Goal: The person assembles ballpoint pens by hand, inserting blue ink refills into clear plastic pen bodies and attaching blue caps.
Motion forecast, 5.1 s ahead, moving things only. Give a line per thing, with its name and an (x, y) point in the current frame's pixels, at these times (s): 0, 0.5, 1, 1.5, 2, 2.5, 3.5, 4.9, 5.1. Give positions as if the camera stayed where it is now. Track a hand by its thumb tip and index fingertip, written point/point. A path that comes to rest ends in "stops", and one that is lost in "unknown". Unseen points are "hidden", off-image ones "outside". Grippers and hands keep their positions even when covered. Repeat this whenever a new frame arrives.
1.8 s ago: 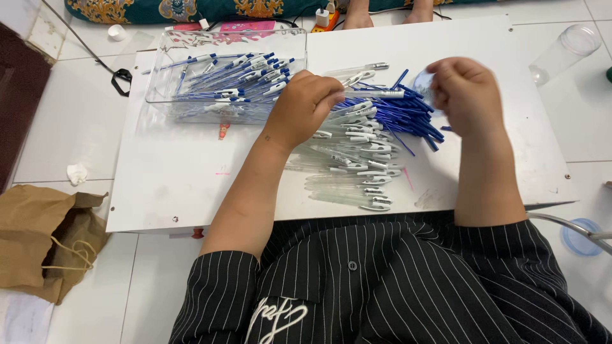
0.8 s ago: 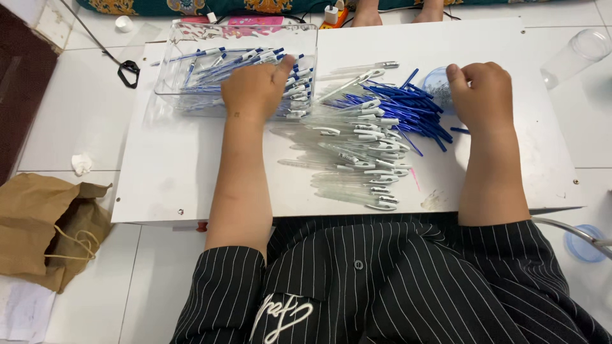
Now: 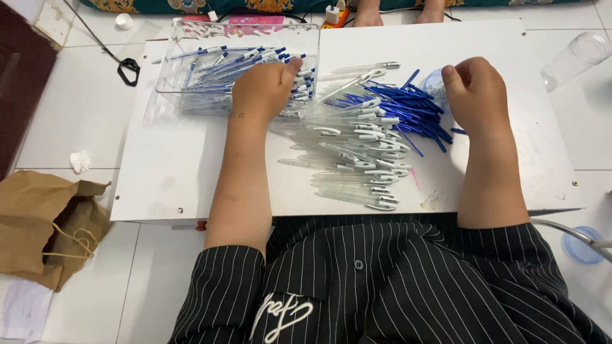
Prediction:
clear pen body with white clip: (287, 69) (349, 94) (367, 95) (367, 96) (350, 86) (342, 81) (343, 80) (356, 91) (365, 94)
blue ink refill: hidden hidden hidden hidden (411, 78) (409, 77) (399, 76) hidden hidden
left hand: (296, 58)/(277, 92) (345, 93)/(353, 93) (355, 100)/(364, 93) (357, 99)/(360, 95) (342, 91)/(352, 86) (326, 86)/(338, 81) (333, 85)/(341, 79) (342, 89)/(359, 85) (347, 88)/(366, 89)
right hand: (451, 68)/(456, 79) (385, 105)/(380, 96) (411, 84)/(404, 85) (409, 85)/(403, 93) (444, 67)/(433, 86) (448, 71)/(438, 87) (425, 89)/(424, 98) (438, 67)/(417, 94) (400, 91)/(383, 103)

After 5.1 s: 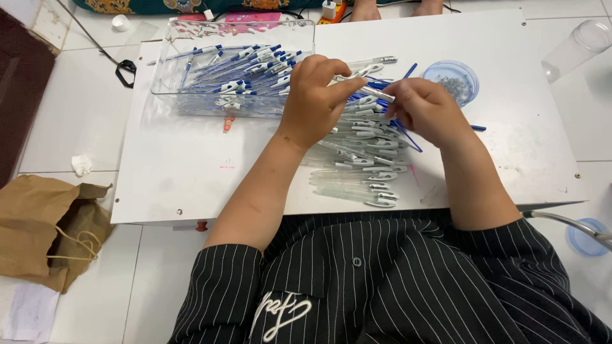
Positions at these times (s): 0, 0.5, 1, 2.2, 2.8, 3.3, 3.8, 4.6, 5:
clear pen body with white clip: hidden hidden hidden hidden hidden (305, 80) (342, 103) (361, 90) (359, 85)
left hand: (345, 83)/(364, 83) (353, 80)/(365, 73) (348, 73)/(350, 48) (346, 91)/(332, 75) (309, 69)/(274, 107) (318, 59)/(309, 68) (359, 85)/(352, 87) (355, 93)/(354, 90) (352, 89)/(353, 87)
right hand: (398, 85)/(382, 97) (390, 94)/(379, 98) (395, 91)/(382, 90) (443, 72)/(441, 77) (431, 76)/(439, 94) (422, 72)/(424, 82) (368, 114)/(368, 111) (399, 89)/(398, 96) (430, 71)/(424, 95)

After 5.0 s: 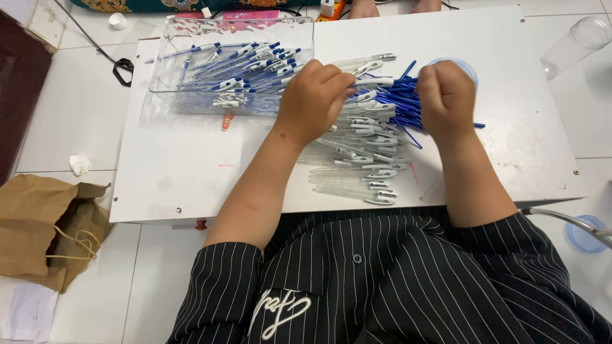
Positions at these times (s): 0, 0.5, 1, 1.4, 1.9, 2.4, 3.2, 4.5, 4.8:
clear pen body with white clip: (358, 83) (344, 74) (363, 92) (364, 89) (350, 71) (348, 76) (366, 90) hidden hidden
left hand: (351, 87)/(351, 86) (341, 84)/(340, 78) (358, 85)/(363, 84) (353, 81)/(367, 82) (341, 73)/(346, 65) (345, 77)/(349, 72) (354, 81)/(373, 83) (308, 66)/(284, 103) (310, 70)/(283, 109)
right hand: (429, 69)/(423, 94) (433, 80)/(441, 98) (402, 80)/(384, 94) (387, 89)/(386, 107) (423, 69)/(420, 81) (405, 87)/(412, 94) (393, 83)/(386, 103) (451, 47)/(449, 91) (447, 52)/(436, 89)

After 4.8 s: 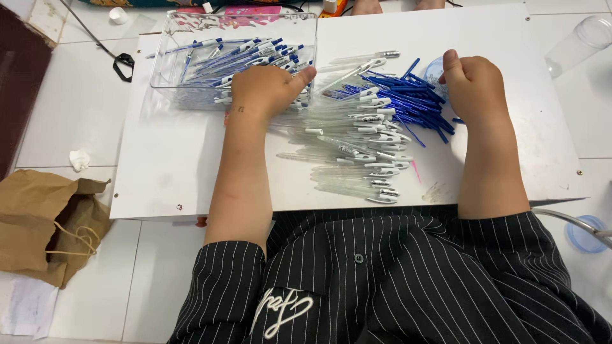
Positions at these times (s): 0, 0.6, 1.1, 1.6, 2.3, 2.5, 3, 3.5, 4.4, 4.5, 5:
clear pen body with white clip: hidden (307, 72) (357, 84) (362, 86) (345, 70) (345, 69) (345, 70) (356, 86) (347, 85) (348, 85) (353, 93)
blue ink refill: hidden hidden hidden hidden (415, 67) (415, 66) (432, 60) (407, 80) (417, 68) (419, 65) (388, 92)
left hand: (312, 67)/(285, 106) (324, 54)/(316, 66) (372, 94)/(371, 65) (351, 87)/(356, 86) (337, 76)/(342, 72) (339, 78)/(342, 73) (342, 76)/(344, 70) (348, 91)/(379, 81) (335, 91)/(369, 83) (336, 91)/(369, 82) (344, 96)/(379, 89)
right hand: (451, 50)/(440, 88) (436, 60)/(436, 57) (394, 91)/(393, 89) (399, 89)/(399, 89) (459, 63)/(443, 82) (455, 65)/(442, 78) (490, 40)/(481, 79) (433, 69)/(428, 92) (456, 52)/(444, 69) (460, 51)/(446, 71) (393, 98)/(389, 93)

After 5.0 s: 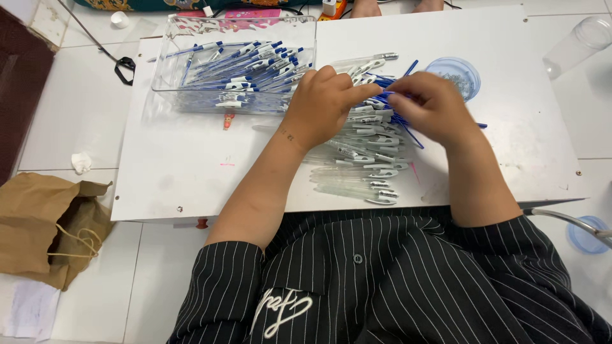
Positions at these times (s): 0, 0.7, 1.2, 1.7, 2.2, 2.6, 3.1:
clear pen body with white clip: (352, 95) (346, 90) (341, 74) (353, 85) (345, 74) (348, 73) (353, 86)
left hand: (343, 98)/(378, 90) (333, 96)/(369, 88) (332, 84)/(359, 68) (353, 84)/(370, 92) (348, 79)/(364, 89) (360, 81)/(367, 90) (354, 86)/(362, 89)
right hand: (392, 99)/(388, 94) (407, 90)/(407, 91) (417, 96)/(424, 95) (376, 104)/(370, 99) (376, 108)/(393, 114) (373, 112)/(371, 108) (415, 82)/(409, 75)

